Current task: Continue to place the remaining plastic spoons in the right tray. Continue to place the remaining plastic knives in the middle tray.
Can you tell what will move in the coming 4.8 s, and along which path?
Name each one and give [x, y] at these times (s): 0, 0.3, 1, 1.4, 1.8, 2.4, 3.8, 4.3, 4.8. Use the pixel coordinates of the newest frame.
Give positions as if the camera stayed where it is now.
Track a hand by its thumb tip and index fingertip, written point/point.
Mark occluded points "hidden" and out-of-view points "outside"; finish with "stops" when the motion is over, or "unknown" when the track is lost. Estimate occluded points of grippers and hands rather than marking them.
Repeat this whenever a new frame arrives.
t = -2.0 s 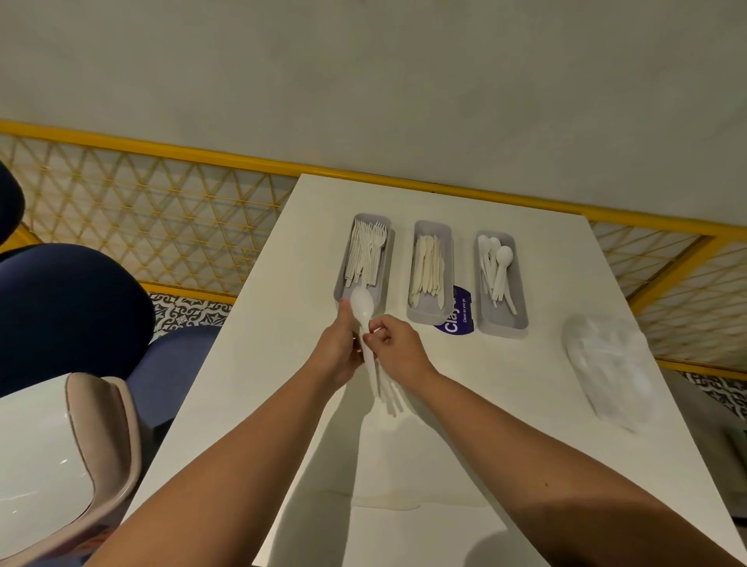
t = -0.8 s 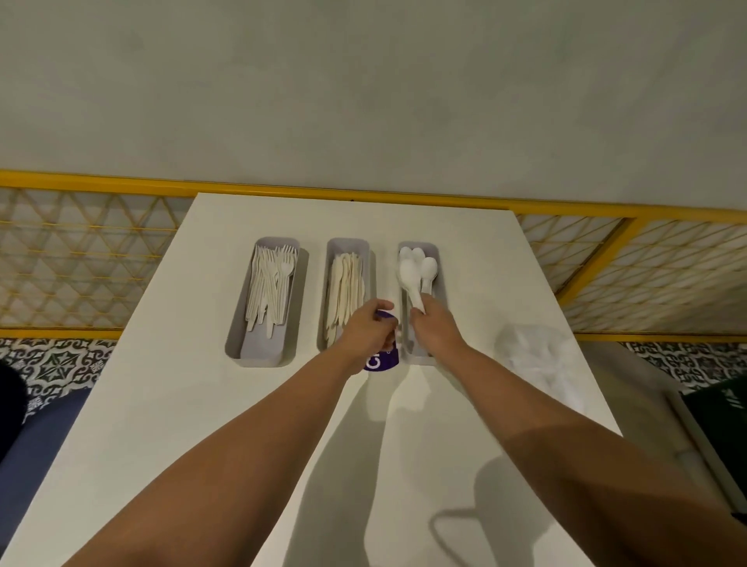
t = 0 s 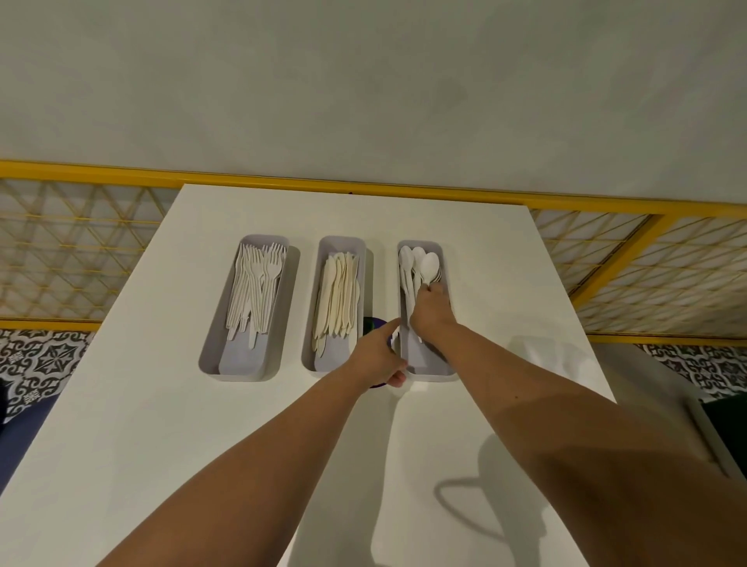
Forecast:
cream plastic knife: outside outside outside outside outside outside [283, 477] [296, 414] [316, 316]
cream plastic knife: outside outside outside hidden hidden hidden [327, 470] [321, 416] [329, 318]
left hand: [406, 364]/[400, 316] [405, 353]/[400, 320] [273, 506]/[283, 505] outside outside outside [270, 421]/[273, 428] [281, 358]/[291, 370] [293, 298]/[298, 297]
right hand: [420, 311]/[428, 287] [423, 313]/[421, 284] [300, 525]/[297, 500] outside outside [317, 540]/[311, 525] [283, 427]/[291, 430] [285, 378]/[289, 385] [329, 338]/[320, 331]

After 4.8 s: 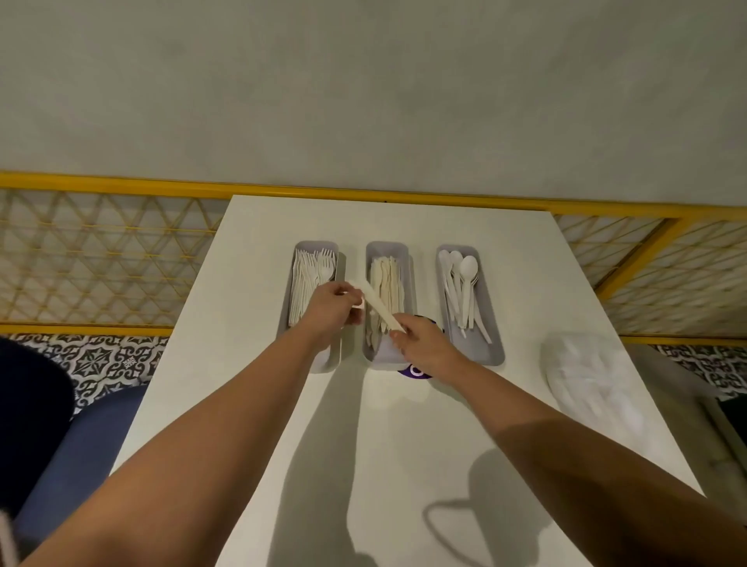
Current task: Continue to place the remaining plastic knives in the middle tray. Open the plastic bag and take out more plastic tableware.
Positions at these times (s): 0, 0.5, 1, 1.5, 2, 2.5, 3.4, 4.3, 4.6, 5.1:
cream plastic knife: [383, 311] [391, 292] hidden hidden hidden hidden hidden hidden hidden hidden
cream plastic knife: [386, 314] [393, 294] hidden hidden hidden hidden hidden hidden hidden hidden
white plastic bag of cutlery: [595, 386] [595, 386] [595, 386] [595, 386] [571, 382] [558, 413] [435, 478] [442, 480] [417, 474] [409, 473]
left hand: [359, 295]/[362, 295] [365, 330]/[367, 295] [366, 330]/[367, 296] [440, 321]/[437, 296] [524, 388]/[519, 345] [527, 407]/[527, 374] [394, 450]/[387, 432] [433, 467]/[440, 469] [400, 425]/[417, 428] [405, 439]/[412, 411]
right hand: [392, 331]/[381, 325] [397, 303]/[398, 279] [393, 318]/[388, 287] [450, 316]/[448, 288] [558, 397]/[593, 354] [568, 439]/[568, 393] [446, 487]/[429, 457] [440, 410]/[427, 389] [436, 481]/[435, 475] [417, 454]/[417, 454]

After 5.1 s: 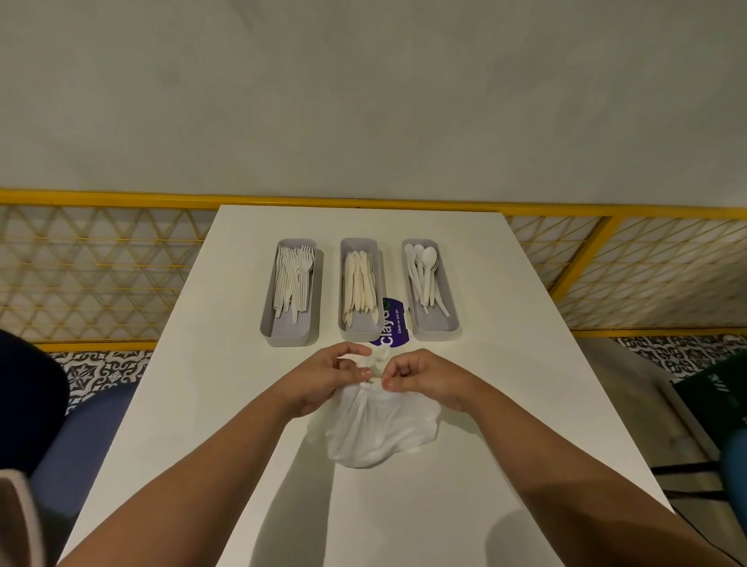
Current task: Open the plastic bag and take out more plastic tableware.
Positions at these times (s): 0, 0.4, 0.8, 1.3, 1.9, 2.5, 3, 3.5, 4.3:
white plastic bag of cutlery: [381, 421] [369, 412] [379, 404] [383, 395] [375, 387] [372, 391] [369, 395] [372, 408] [373, 413]
left hand: [371, 377]/[377, 357] [365, 387]/[374, 360] [390, 333]/[386, 352] [380, 365]/[376, 358] [375, 314]/[366, 349] [328, 346]/[317, 345] [304, 360]/[313, 349] [298, 379]/[308, 374] [294, 364]/[298, 345]
right hand: [381, 388]/[380, 385] [393, 372]/[392, 373] [377, 365]/[371, 369] [382, 347]/[376, 345] [403, 291]/[397, 290] [407, 287]/[414, 328] [426, 380]/[420, 372] [422, 397]/[422, 383] [445, 369]/[438, 359]

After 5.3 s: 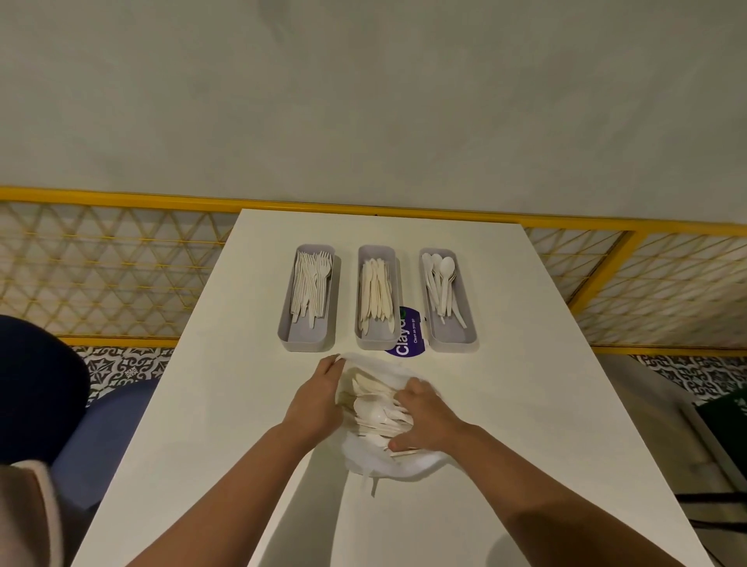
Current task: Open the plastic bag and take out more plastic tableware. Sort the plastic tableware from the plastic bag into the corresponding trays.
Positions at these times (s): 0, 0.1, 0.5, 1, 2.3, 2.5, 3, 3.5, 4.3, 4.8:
white plastic bag of cutlery: [391, 423] [391, 423] [392, 422] [393, 426] [384, 437] stops
handful of mixed plastic cutlery: hidden hidden [389, 414] [389, 413] [352, 316] [349, 302] [347, 301] [288, 292] [284, 286] [311, 281]
white plastic fork: hidden hidden hidden hidden hidden hidden [370, 288] [347, 287] hidden hidden
cream plastic knife: hidden hidden hidden hidden hidden hidden hidden hidden [297, 288] [328, 286]
white plastic spoon: hidden hidden hidden hidden hidden hidden hidden [270, 272] [268, 266] [299, 262]
left hand: [332, 401]/[347, 354] [334, 401]/[347, 353] [338, 402]/[348, 353] [344, 397]/[348, 348] [370, 308]/[393, 314] [372, 297]/[394, 305] [364, 290]/[378, 290] [296, 280]/[301, 278] [294, 272]/[304, 269] [324, 267]/[333, 267]
right hand: [386, 445]/[391, 397] [388, 450]/[390, 401] [389, 451]/[392, 405] [395, 439]/[390, 418] [362, 338]/[361, 308] [372, 314]/[365, 296] [372, 303]/[372, 302] [351, 291]/[345, 283] [292, 272]/[298, 269] [322, 278]/[322, 284]

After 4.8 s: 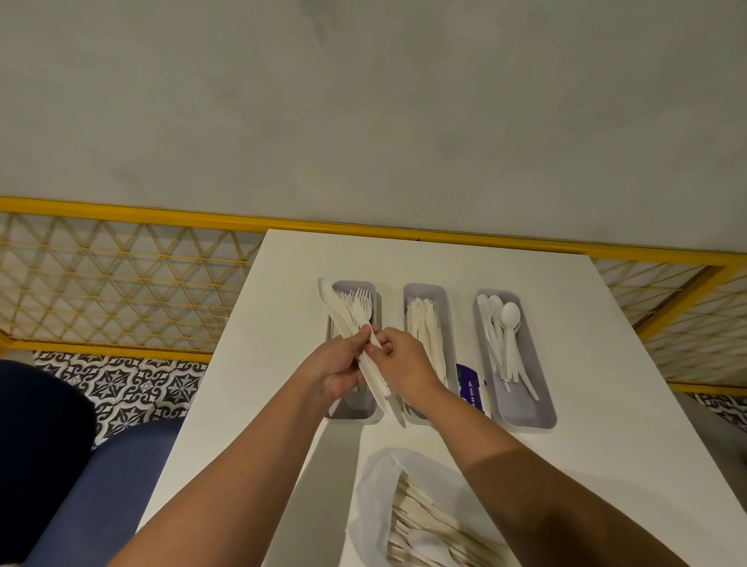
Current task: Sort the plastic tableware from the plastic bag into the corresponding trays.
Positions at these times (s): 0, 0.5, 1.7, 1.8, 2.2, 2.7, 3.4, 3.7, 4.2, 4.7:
handful of mixed plastic cutlery: [356, 347] [370, 343] [377, 343] [379, 344] [404, 351] [421, 365] [433, 353] [418, 350] hidden hidden
cream plastic knife: [378, 357] [395, 335] [419, 339] [420, 340] hidden hidden hidden hidden hidden hidden
white plastic spoon: [344, 330] [360, 329] [371, 329] [373, 330] [410, 324] [521, 306] [511, 337] stops
white plastic fork: hidden hidden [382, 335] [385, 336] [409, 349] [424, 355] [433, 343] [417, 338] [378, 339] [358, 335]
cream plastic knife: hidden hidden hidden hidden hidden hidden [426, 364] [413, 359] [331, 363] [316, 364]
left hand: [372, 329]/[384, 332] [382, 321]/[399, 332] [393, 326]/[411, 334] [394, 325]/[413, 336] [425, 335]/[441, 350] [438, 348]/[449, 362] [444, 335]/[463, 343] [425, 326]/[447, 331] [337, 331]/[353, 332] [325, 334]/[331, 337]
right hand: [369, 343]/[370, 354] [379, 335]/[380, 349] [421, 349]/[425, 339] [423, 328]/[420, 324] [415, 298]/[413, 309] [524, 289]/[514, 286] [478, 323]/[477, 309] [424, 345]/[424, 352] [373, 352]/[373, 343] [356, 362]/[351, 333]

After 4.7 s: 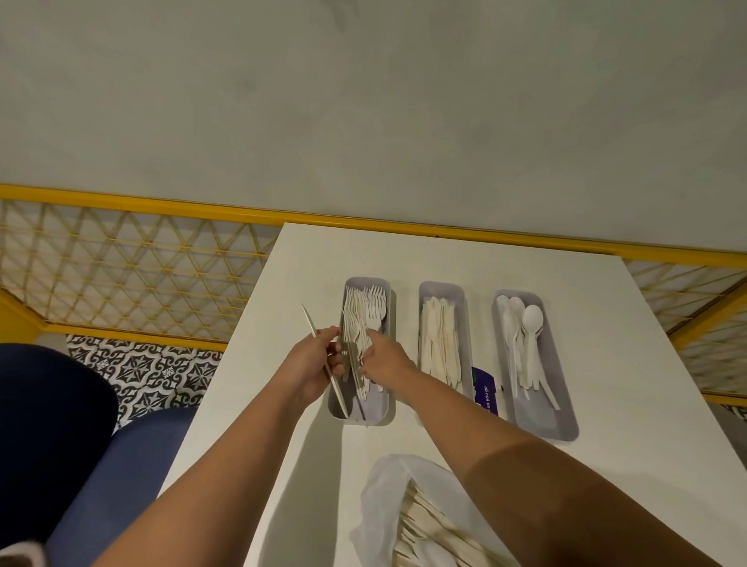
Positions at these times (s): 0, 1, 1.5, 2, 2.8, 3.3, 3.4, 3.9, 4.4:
white plastic bag of cutlery: [426, 520] [426, 520] [426, 520] [426, 520] [440, 531] [442, 519] [443, 523] [443, 533] [445, 543]
cream plastic knife: [326, 362] [440, 350] hidden hidden hidden hidden hidden hidden hidden
handful of plastic spoons and knives: hidden hidden hidden hidden [444, 548] [448, 525] [453, 517] [471, 470] [485, 454]
left hand: [336, 332]/[342, 336] [420, 343]/[421, 339] [422, 376]/[422, 365] [436, 495]/[433, 489] [395, 493]/[420, 442] [377, 488]/[404, 440] [377, 489]/[406, 442] [393, 494]/[411, 475] [432, 452]/[441, 437]
right hand: [367, 361]/[363, 331] [446, 357]/[445, 356] [444, 376]/[440, 370] [440, 527]/[433, 522] outside/[442, 544] [457, 564]/[450, 516] [460, 555]/[454, 506] [458, 485]/[451, 481] [463, 446]/[458, 435]

